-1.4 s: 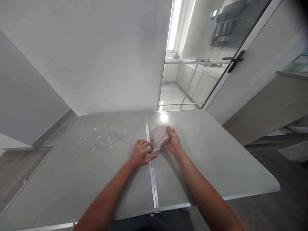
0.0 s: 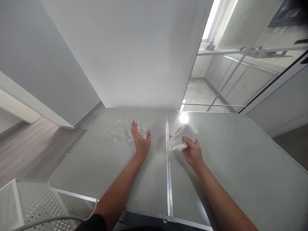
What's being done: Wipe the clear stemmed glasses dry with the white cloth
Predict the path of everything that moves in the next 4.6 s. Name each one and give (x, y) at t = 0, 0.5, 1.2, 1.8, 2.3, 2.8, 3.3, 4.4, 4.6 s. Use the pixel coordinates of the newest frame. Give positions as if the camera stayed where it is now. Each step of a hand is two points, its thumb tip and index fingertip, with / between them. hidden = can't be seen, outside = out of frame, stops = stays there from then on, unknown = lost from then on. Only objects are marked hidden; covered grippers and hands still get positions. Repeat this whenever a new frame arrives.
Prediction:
white cloth: (182, 137) (183, 141) (181, 147) (181, 146) (182, 147) (184, 142) (180, 146) (174, 136) (177, 133)
clear stemmed glass: (141, 129) (147, 131) (172, 145) (172, 146) (173, 147) (174, 143) (173, 147) (172, 142) (174, 140)
left hand: (149, 130)/(137, 123) (153, 131)/(146, 124) (168, 149)/(173, 143) (171, 153)/(172, 141) (172, 154)/(173, 142) (171, 150)/(172, 138) (173, 153)/(174, 141) (172, 143)/(172, 150) (173, 144)/(173, 149)
right hand: (184, 137)/(185, 133) (180, 141)/(181, 142) (183, 158)/(183, 155) (188, 154)/(187, 154) (187, 155)/(187, 156) (187, 151)/(186, 150) (184, 154)/(184, 154) (183, 134)/(175, 135) (186, 136)/(177, 133)

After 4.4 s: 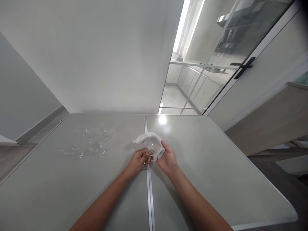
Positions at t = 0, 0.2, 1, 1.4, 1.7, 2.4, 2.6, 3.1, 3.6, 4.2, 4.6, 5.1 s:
white cloth: (152, 143) (155, 140) (156, 145) (157, 148) (155, 147) (151, 152) (149, 162) (146, 161) (146, 157) (149, 164) (149, 152) (151, 151)
clear stemmed glass: (151, 150) (153, 148) (151, 146) (154, 152) (152, 147) (149, 147) (142, 149) (140, 147) (141, 147) (142, 146) (139, 146) (135, 146)
left hand: (150, 152)/(151, 159) (151, 153)/(152, 157) (147, 151)/(147, 158) (150, 158)/(151, 159) (149, 152)/(149, 157) (145, 152)/(145, 158) (141, 148)/(142, 145) (142, 151)/(141, 140) (142, 151)/(140, 139) (142, 153)/(142, 140) (144, 152)/(138, 139) (143, 152)/(131, 140)

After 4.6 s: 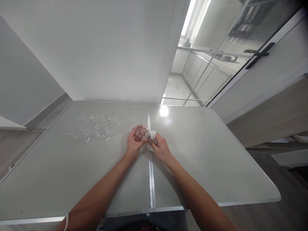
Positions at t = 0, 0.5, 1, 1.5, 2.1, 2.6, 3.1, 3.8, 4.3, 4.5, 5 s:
white cloth: (151, 139) (153, 139) (152, 139) (153, 141) (154, 140) (166, 144) (181, 132) (176, 127) (150, 137) stops
clear stemmed glass: (142, 133) (139, 133) (138, 137) (137, 136) (138, 135) (163, 129) (181, 116) (177, 118) stops
clear stemmed glass: (103, 135) (103, 135) (103, 135) (103, 135) (103, 135) (103, 135) (103, 135) (103, 135) (103, 135) (105, 135) (145, 137)
left hand: (147, 139)/(141, 127) (147, 139)/(135, 128) (147, 137)/(142, 135) (146, 135)/(141, 134) (147, 136)/(145, 134) (152, 140)/(151, 133) (150, 139)/(151, 146) (141, 137)/(142, 137) (113, 133)/(91, 127) (114, 133)/(101, 127) (144, 141)/(146, 132)
right hand: (149, 138)/(150, 138) (157, 136)/(156, 135) (152, 141)/(150, 136) (154, 141)/(152, 138) (150, 142)/(148, 136) (160, 133)/(158, 132) (177, 120)/(177, 121) (174, 124)/(179, 123) (157, 132)/(158, 132) (155, 134)/(160, 132) (149, 144)/(152, 135)

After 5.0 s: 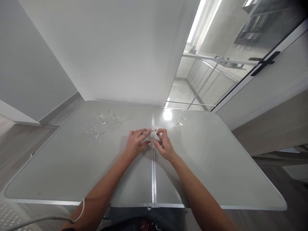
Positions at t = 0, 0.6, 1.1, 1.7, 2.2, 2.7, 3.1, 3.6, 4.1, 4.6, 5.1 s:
white cloth: (154, 137) (153, 140) (154, 137) (155, 139) (160, 136) (163, 133) (155, 132) (156, 127) (158, 139) (157, 128) (145, 138)
clear stemmed glass: (150, 136) (151, 140) (152, 139) (152, 139) (153, 138) (153, 136) (155, 136) (152, 135) (157, 141) (151, 134) (146, 132)
left hand: (148, 139)/(151, 130) (151, 145)/(149, 134) (154, 145)/(150, 134) (152, 145)/(149, 134) (153, 144)/(149, 133) (154, 145)/(151, 132) (154, 143)/(152, 150) (151, 141)/(150, 147) (154, 147)/(149, 148) (149, 138)/(147, 145) (149, 140)/(149, 142)
right hand: (153, 141)/(156, 133) (157, 144)/(154, 128) (156, 139)/(154, 127) (158, 136)/(152, 130) (165, 132)/(160, 125) (166, 135)/(165, 125) (166, 128)/(160, 128) (152, 141)/(150, 137) (160, 138)/(160, 141) (150, 140)/(150, 138) (150, 137)/(148, 138)

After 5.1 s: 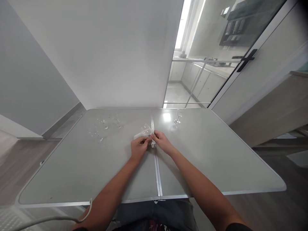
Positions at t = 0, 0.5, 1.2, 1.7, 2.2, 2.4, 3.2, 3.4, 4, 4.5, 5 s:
white cloth: (146, 136) (150, 147) (150, 137) (154, 138) (150, 132) (151, 133) (152, 133) (152, 141) (152, 140) (155, 146) (176, 133)
clear stemmed glass: (147, 132) (145, 132) (141, 134) (142, 133) (140, 136) (137, 137) (137, 135) (136, 134) (137, 135) (138, 134) (177, 123)
left hand: (149, 138)/(150, 140) (149, 137)/(143, 126) (150, 138)/(138, 128) (148, 137)/(140, 127) (148, 136)/(142, 133) (146, 134)/(141, 134) (146, 133)/(140, 134) (145, 133)/(139, 133) (146, 134)/(140, 133) (146, 134)/(141, 134) (149, 137)/(149, 137)
right hand: (150, 134)/(148, 137) (150, 138)/(149, 143) (149, 140)/(149, 141) (156, 130)/(154, 133) (154, 131)/(152, 131) (153, 133)/(152, 133) (153, 136)/(153, 136) (153, 137)/(152, 138) (152, 139)/(152, 139) (151, 136)/(150, 132) (176, 123)/(174, 121)

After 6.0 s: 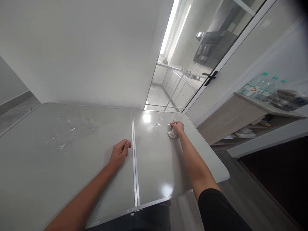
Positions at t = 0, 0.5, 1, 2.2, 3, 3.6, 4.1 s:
white cloth: (172, 133) (177, 146) hidden (136, 137) (131, 144) (132, 142) (135, 147)
clear stemmed glass: (56, 142) (56, 142) (56, 142) (126, 142) (127, 146) (127, 143) (131, 148)
left hand: (129, 143)/(130, 149) (127, 142)/(126, 152) (70, 137)/(40, 143) (128, 148)/(125, 139) (128, 152)/(126, 145) (127, 149)/(126, 140) (132, 151)/(130, 154)
right hand: (171, 124)/(171, 126) (174, 132)/(176, 135) unknown

